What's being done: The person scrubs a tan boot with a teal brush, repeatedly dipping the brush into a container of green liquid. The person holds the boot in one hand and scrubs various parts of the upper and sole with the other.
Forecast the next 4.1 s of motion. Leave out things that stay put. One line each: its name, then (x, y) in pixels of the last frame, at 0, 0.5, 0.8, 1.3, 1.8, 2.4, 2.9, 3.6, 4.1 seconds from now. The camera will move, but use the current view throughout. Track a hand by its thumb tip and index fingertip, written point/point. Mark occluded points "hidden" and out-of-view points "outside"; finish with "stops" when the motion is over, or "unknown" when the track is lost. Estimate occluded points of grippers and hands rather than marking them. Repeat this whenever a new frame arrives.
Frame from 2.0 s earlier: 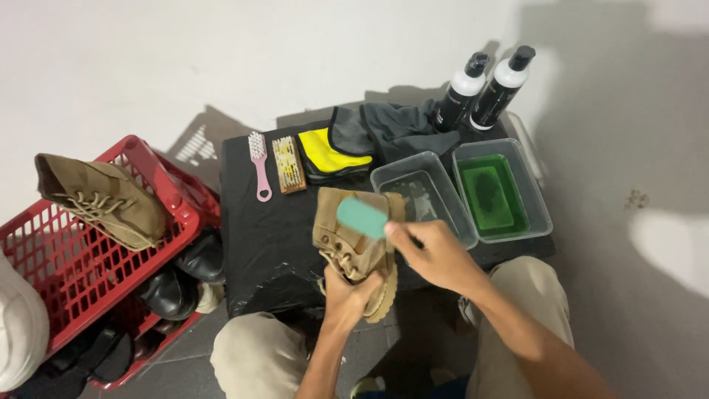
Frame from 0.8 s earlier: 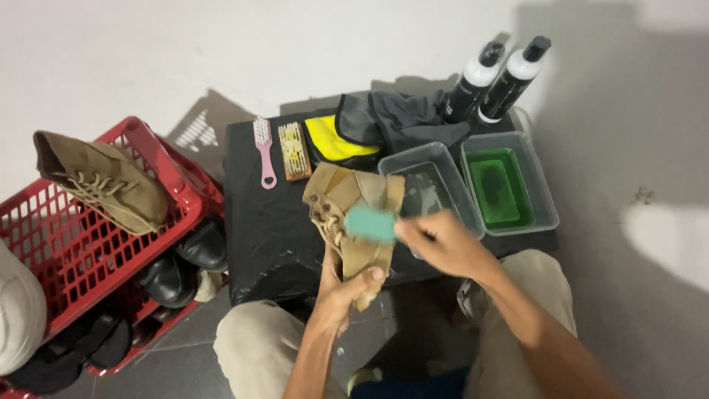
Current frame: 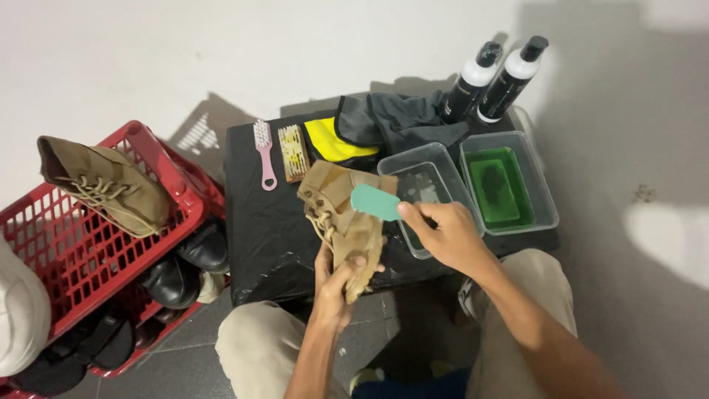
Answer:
tan lace-up boot: (349, 224) (347, 222) (345, 225) (342, 216) (342, 217) (333, 214) (334, 218) stops
teal scrub brush: (390, 207) (390, 208) (387, 218) (382, 226) (383, 220) (450, 162) (413, 198) (407, 200) (406, 199)
left hand: (365, 258)/(357, 221) (360, 260)/(346, 224) (362, 262)/(349, 224) (363, 264)/(351, 225) (364, 260)/(347, 215) (352, 257)/(330, 222) stops
right hand: (403, 211)/(434, 236) (402, 210)/(415, 241) (398, 216)/(395, 215) (395, 227)/(397, 242) (396, 223)/(400, 241) (466, 171)/(452, 194) (416, 216)/(421, 199) (417, 229)/(415, 223) (415, 231)/(417, 223)

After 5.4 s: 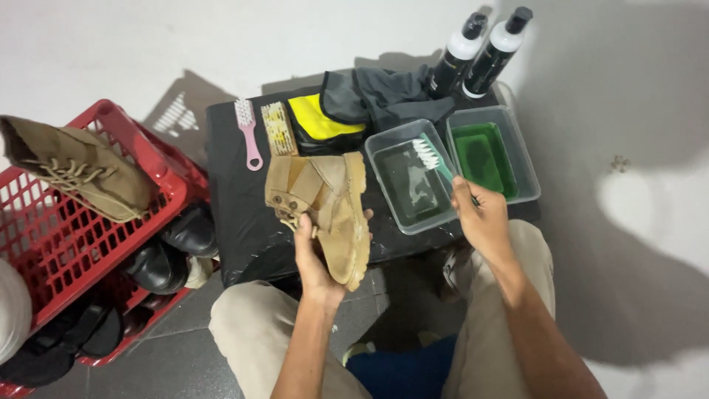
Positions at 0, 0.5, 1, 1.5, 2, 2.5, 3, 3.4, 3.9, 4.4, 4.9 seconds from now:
tan lace-up boot: (327, 211) (330, 185) (337, 175) (334, 169) (338, 174) (343, 171) (343, 176) (342, 175) (343, 177) (345, 173) (341, 172)
teal scrub brush: (440, 165) (440, 151) (441, 165) (373, 184) (384, 165) (382, 182) (382, 199) (386, 174) (393, 162) (378, 204) (385, 193)
left hand: (303, 213)/(335, 195) (328, 181)/(340, 177) (334, 179)/(345, 165) (326, 161)/(347, 164) (326, 163)/(349, 161) (332, 167)/(357, 165) (332, 173)/(356, 167) (325, 171)/(351, 164) (332, 165)/(355, 159) (339, 169)/(356, 162) (330, 177)/(345, 166)
right hand: (458, 183)/(454, 212) (451, 178)/(443, 169) (457, 166)/(460, 195) (381, 178)/(392, 197) (396, 158)/(408, 172) (390, 180)/(408, 198) (394, 184)/(409, 201) (401, 172)/(413, 188) (405, 157)/(419, 177) (386, 200)/(403, 212) (398, 191)/(408, 203)

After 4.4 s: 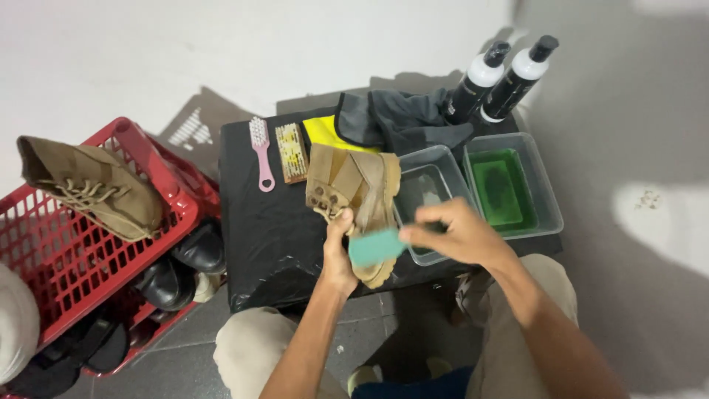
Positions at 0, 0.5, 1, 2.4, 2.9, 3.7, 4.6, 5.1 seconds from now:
tan lace-up boot: (359, 205) (355, 202) (357, 205) (354, 204) (348, 211) (356, 214) (364, 216) (377, 221)
teal scrub brush: (393, 242) (400, 229) (411, 209) (392, 236) (388, 245) (385, 262) (403, 221) (422, 191)
left hand: (353, 202)/(370, 192) (343, 209)/(359, 195) (341, 205)/(359, 189) (354, 212)/(364, 208) (348, 210)/(356, 208) (341, 214)/(367, 202) (360, 217)/(382, 194) (383, 239)/(383, 197)
right hand: (402, 237)/(419, 251) (414, 228)/(424, 240) (415, 207)/(437, 230) (402, 232)/(431, 245) (396, 244)/(419, 252) (388, 255)/(416, 264) (409, 219)/(432, 241) (426, 190)/(441, 219)

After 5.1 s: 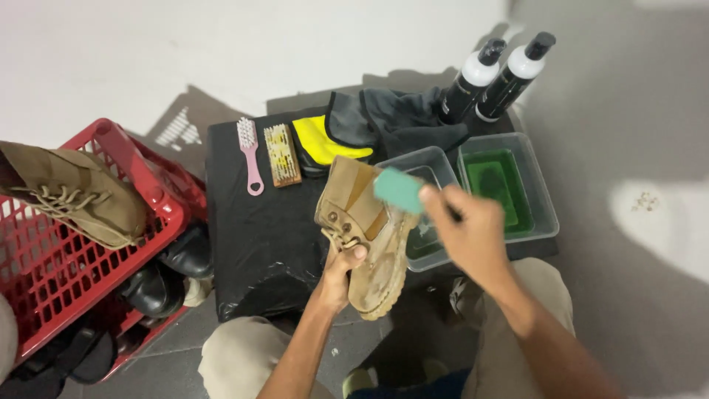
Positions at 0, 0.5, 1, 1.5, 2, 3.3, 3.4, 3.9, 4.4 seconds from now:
tan lace-up boot: (369, 227) (368, 238) (373, 232) (377, 228) (382, 230) (345, 232) (341, 241) (334, 231) (335, 244)
teal scrub brush: (414, 196) (401, 226) (414, 201) (391, 241) (402, 246) (379, 278) (393, 233) (374, 258) (374, 221)
left hand: (374, 246)/(375, 202) (389, 254)/(376, 206) (383, 247)/(365, 200) (385, 259)/(365, 211) (394, 266)/(378, 217) (335, 234)/(358, 220) (324, 236)/(355, 212) (321, 239)/(352, 220) (294, 231)/(353, 203)
right hand: (419, 196)/(435, 226) (409, 222)/(429, 250) (429, 196)/(441, 233) (402, 232)/(424, 257) (408, 244)/(445, 263) (387, 276)/(407, 301) (404, 234)/(422, 268) (385, 251)/(406, 272) (380, 229)/(408, 254)

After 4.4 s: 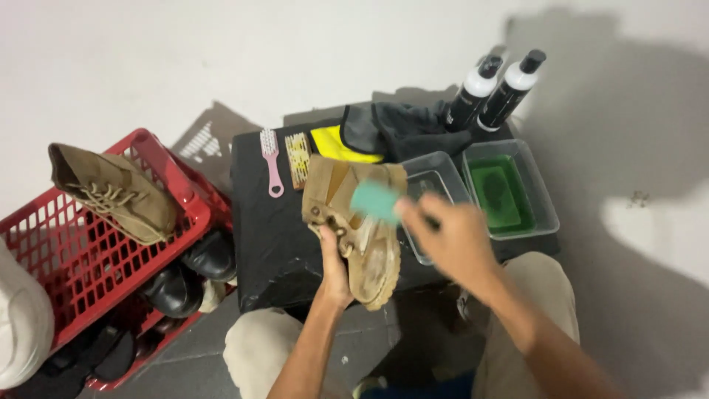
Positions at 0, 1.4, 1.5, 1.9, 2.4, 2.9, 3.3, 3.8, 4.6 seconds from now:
tan lace-up boot: (358, 225) (366, 222) (369, 217) (366, 198) (359, 203) (344, 203) (348, 206) (347, 210) (323, 212)
teal scrub brush: (391, 206) (400, 215) (413, 183) (391, 214) (394, 216) (381, 243) (400, 209) (405, 214) (370, 215)
left hand: (325, 208)/(371, 193) (347, 207)/(370, 193) (356, 204)/(368, 192) (352, 187)/(357, 178) (338, 192)/(356, 188) (323, 187)/(339, 183) (323, 204)/(358, 179) (338, 197)/(372, 198) (330, 228)/(350, 210)
right hand: (398, 212)/(422, 237) (405, 206)/(423, 230) (424, 182)/(434, 211) (400, 203)/(420, 232) (403, 207)/(423, 230) (386, 236)/(405, 252) (407, 201)/(433, 228) (411, 208)/(438, 224) (389, 247)/(376, 202)

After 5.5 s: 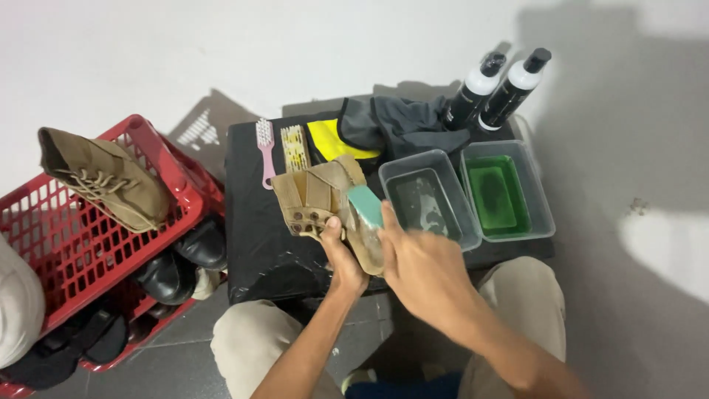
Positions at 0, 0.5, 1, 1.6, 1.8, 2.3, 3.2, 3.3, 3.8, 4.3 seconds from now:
tan lace-up boot: (332, 208) (336, 212) (330, 202) (321, 198) (312, 198) (324, 202) (337, 201) (337, 202) (326, 196) (315, 196)
teal scrub brush: (373, 215) (370, 222) (355, 225) (342, 280) (361, 222) (366, 239) (374, 263) (375, 242) (379, 256) (426, 194)
left hand: (328, 199)/(342, 188) (327, 220)/(354, 203) (310, 209)/(348, 192) (306, 188)/(331, 187) (291, 186)/(322, 181) (299, 195)/(331, 183) (338, 200)/(338, 195) (344, 206)/(337, 198) (330, 193)/(330, 189) (302, 200)/(309, 180)
right hand: (382, 243)/(383, 210) (383, 250)/(380, 209) (374, 242)/(345, 202) (357, 284)/(340, 270) (378, 239)/(364, 219) (380, 253)/(359, 235) (396, 262)/(362, 251) (398, 246)/(369, 230) (400, 254)/(377, 243) (435, 207)/(429, 211)

